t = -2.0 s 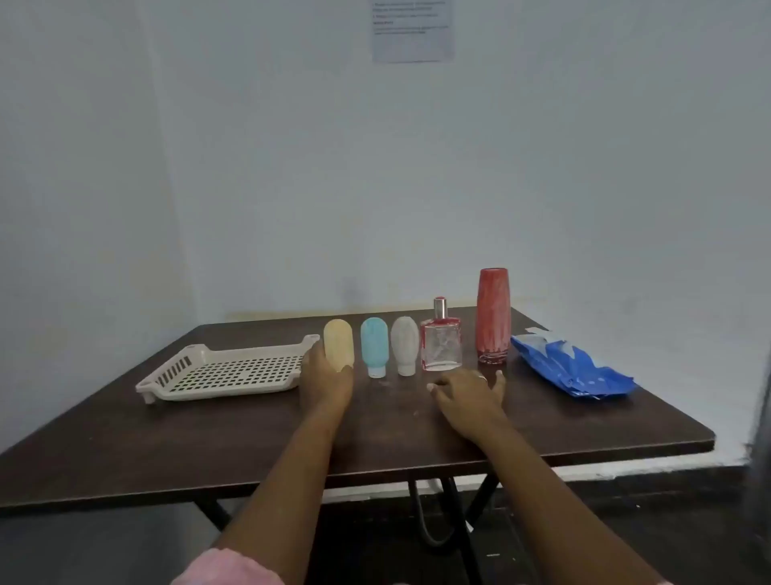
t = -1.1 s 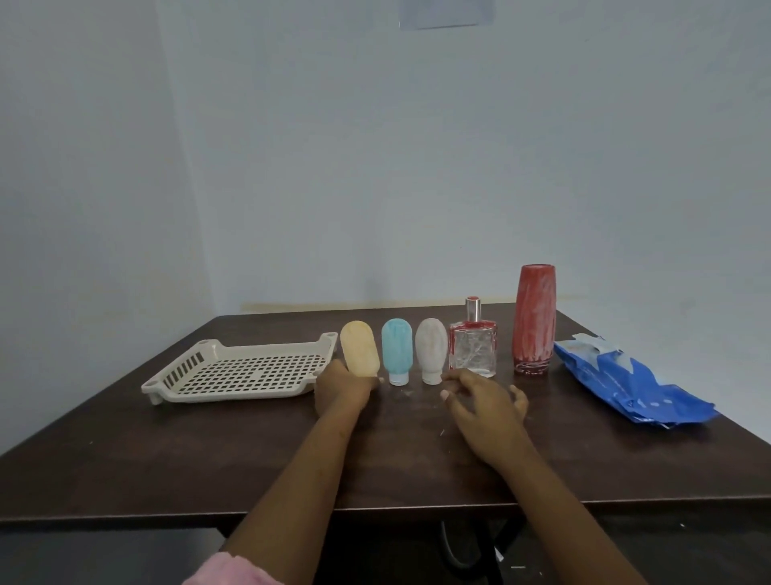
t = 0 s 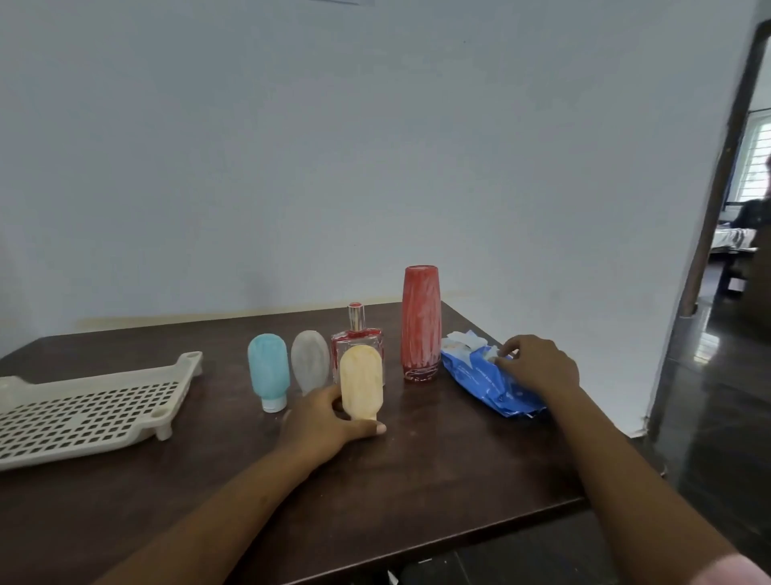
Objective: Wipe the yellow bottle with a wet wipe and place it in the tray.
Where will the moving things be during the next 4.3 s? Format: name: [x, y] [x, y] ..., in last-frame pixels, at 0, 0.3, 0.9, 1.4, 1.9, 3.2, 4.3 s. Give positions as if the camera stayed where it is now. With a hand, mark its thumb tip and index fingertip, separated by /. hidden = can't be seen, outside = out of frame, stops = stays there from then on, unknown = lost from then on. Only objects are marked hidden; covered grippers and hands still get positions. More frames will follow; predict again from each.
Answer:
yellow squeeze bottle with white cap: [361, 386] [362, 385] [362, 384] [363, 383] [350, 385] [343, 388] [349, 389]
white wet wipe: [492, 353] [488, 347] [482, 343] [419, 394] [397, 430] [388, 429] [398, 426]
left hand: [387, 421]/[356, 381] [388, 417]/[356, 378] [388, 402]/[349, 363] [380, 417]/[349, 355] [369, 417]/[346, 360] [371, 416]/[359, 381] [358, 427]/[371, 388]
right hand: [495, 356]/[500, 356] [492, 350]/[497, 355] [477, 329]/[482, 329] [413, 381]/[404, 376] [383, 412]/[377, 398] [375, 411]/[365, 399] [383, 408]/[374, 396]

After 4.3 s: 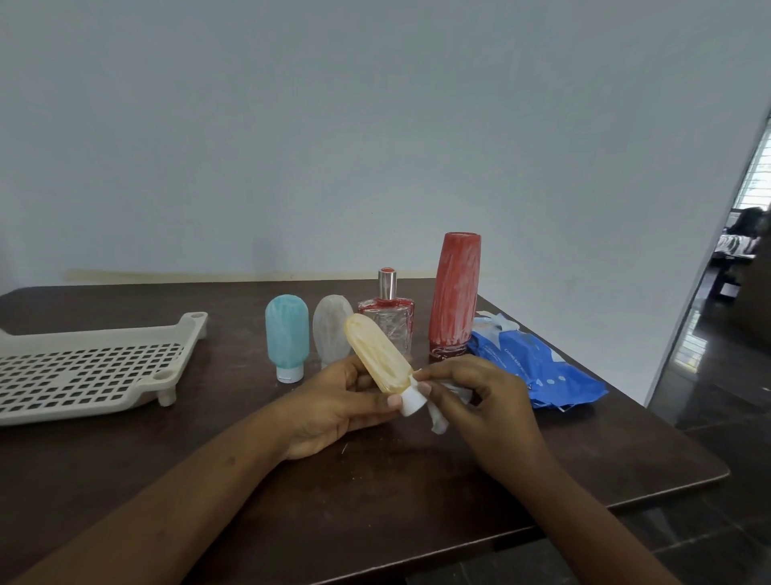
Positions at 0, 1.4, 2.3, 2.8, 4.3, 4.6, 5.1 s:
yellow squeeze bottle with white cap: [383, 362] [376, 369] [375, 372] [377, 381] stops
white wet wipe: [441, 405] [412, 387] [412, 379] [437, 391] [441, 394] [437, 396] [430, 401]
left hand: [396, 405]/[405, 362] [400, 415]/[400, 370] [401, 424]/[405, 378] [394, 435]/[412, 389] [394, 441]/[414, 399] [396, 437]/[410, 394] [399, 435]/[406, 386]
right hand: [423, 385]/[414, 371] [407, 397]/[396, 382] [414, 397]/[396, 388] [414, 393]/[425, 371] [419, 388]/[409, 374] [416, 390]/[406, 376] [413, 401]/[404, 386]

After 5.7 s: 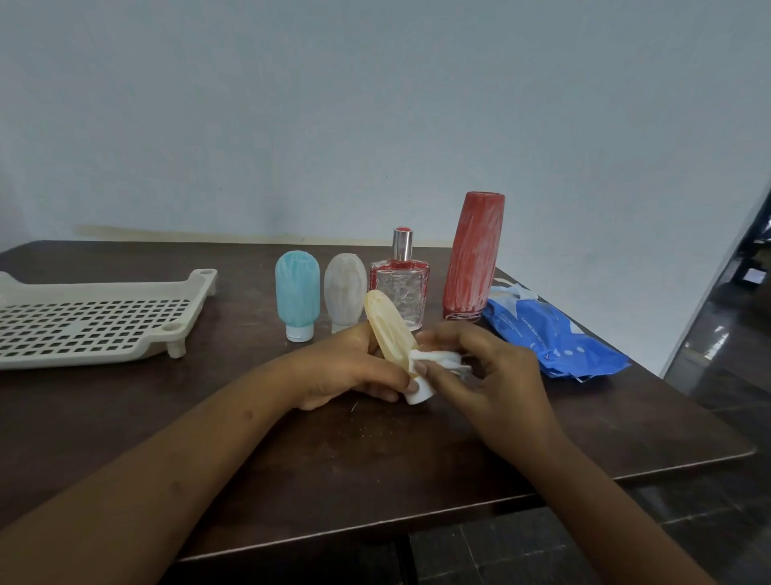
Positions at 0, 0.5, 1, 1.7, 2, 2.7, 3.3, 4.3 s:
white wet wipe: [436, 363] [444, 356] [448, 368] [442, 365] [440, 376] [446, 366] [451, 367] [454, 355]
left hand: [414, 388]/[423, 350] [418, 378]/[423, 349] [424, 380]/[429, 359] [423, 385]/[430, 367] [421, 388]/[426, 367] [414, 394]/[424, 362] [397, 402]/[421, 367] [396, 408]/[425, 367]
right hand: [421, 365]/[418, 336] [423, 355]/[418, 341] [428, 366]/[420, 354] [429, 365]/[414, 354] [424, 375]/[409, 361] [430, 367]/[417, 356] [431, 365]/[420, 357] [429, 350]/[427, 338]

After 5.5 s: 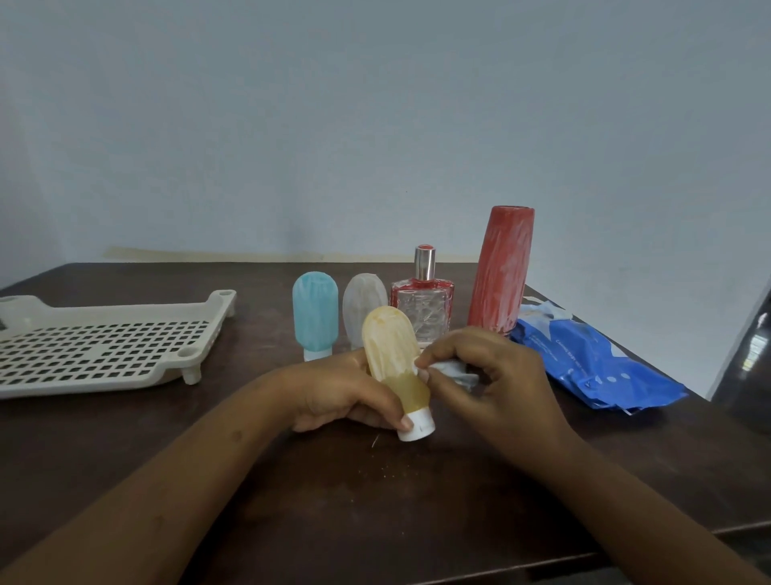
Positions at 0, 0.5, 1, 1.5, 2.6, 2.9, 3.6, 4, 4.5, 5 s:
yellow squeeze bottle with white cap: [396, 369] [402, 368] [401, 368] [403, 367] [410, 366] [410, 365] [413, 366] [414, 366] [416, 370] [407, 372]
white wet wipe: [451, 372] [458, 369] [455, 356] [451, 377] [449, 371] [442, 377] [440, 373] [438, 367] [436, 379] [445, 366]
left hand: [403, 426]/[429, 381] [414, 423]/[435, 374] [416, 424]/[434, 374] [419, 422]/[436, 375] [431, 418]/[437, 392] [438, 419]/[438, 395] [437, 417]/[443, 398] [437, 418]/[443, 395] [437, 424]/[442, 393] [426, 436]/[439, 388]
right hand: [425, 370]/[418, 363] [431, 367]/[422, 360] [432, 350]/[423, 341] [430, 374]/[419, 367] [432, 367]/[414, 358] [419, 381]/[430, 352] [418, 378]/[432, 342] [419, 375]/[427, 343] [421, 384]/[421, 361] [428, 367]/[426, 352]

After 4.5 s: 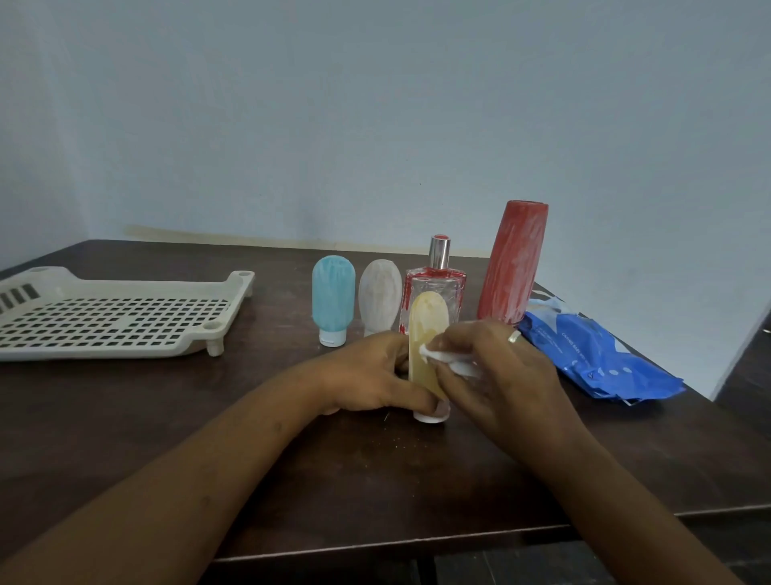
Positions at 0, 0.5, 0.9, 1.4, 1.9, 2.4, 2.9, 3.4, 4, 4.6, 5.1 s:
white wet wipe: [449, 359] [457, 348] [466, 357] [477, 337] [483, 340] [473, 337] [474, 336] [463, 338] [460, 336] [459, 336] [453, 333]
left hand: [446, 404]/[452, 376] [435, 414]/[449, 370] [432, 407]/[451, 368] [431, 406]/[452, 369] [437, 412]/[456, 374] [439, 409]/[454, 379] [441, 401]/[452, 378] [459, 405]/[457, 380] [452, 399]/[456, 375] [456, 398]/[459, 375] [462, 401]/[460, 375]
right hand: [434, 363]/[436, 342] [440, 349]/[440, 335] [446, 347]/[438, 333] [455, 327]/[446, 315] [460, 330]/[453, 318] [454, 327]/[444, 315] [459, 329]/[447, 320] [442, 337]/[455, 320] [437, 336]/[451, 313] [440, 338]/[448, 310] [439, 333]/[440, 308]

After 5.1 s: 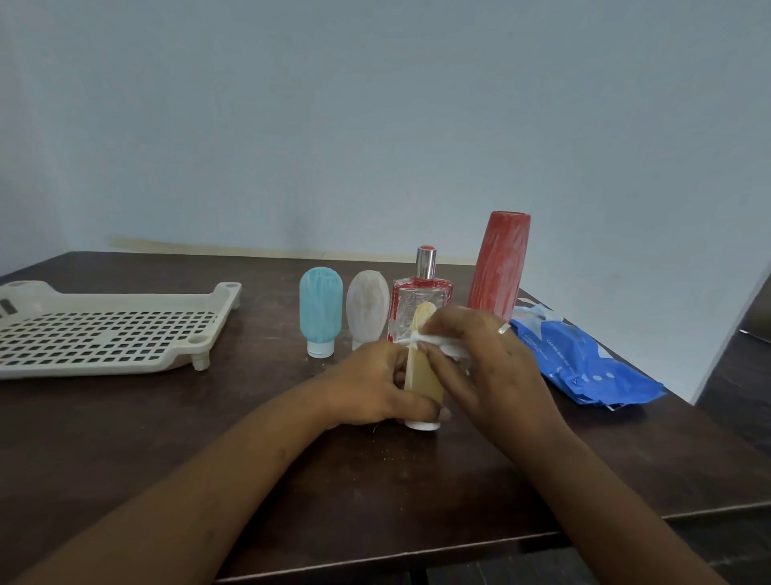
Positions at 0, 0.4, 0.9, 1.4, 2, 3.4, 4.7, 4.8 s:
white wet wipe: [438, 344] [435, 343] [457, 334] [460, 331] [455, 321] [446, 304] [436, 323] [433, 335]
left hand: [449, 411]/[447, 385] [441, 414]/[446, 386] [440, 415]/[445, 389] [439, 412]/[446, 383] [439, 412]/[440, 386] [445, 409]/[437, 390] [436, 397]/[431, 386] [436, 396]/[429, 387]
right hand: [425, 344]/[426, 319] [441, 338]/[431, 330] [442, 325]/[437, 312] [438, 319]/[433, 306] [435, 312]/[428, 300] [422, 300]/[450, 267] [415, 320]/[429, 296] [412, 332]/[424, 307]

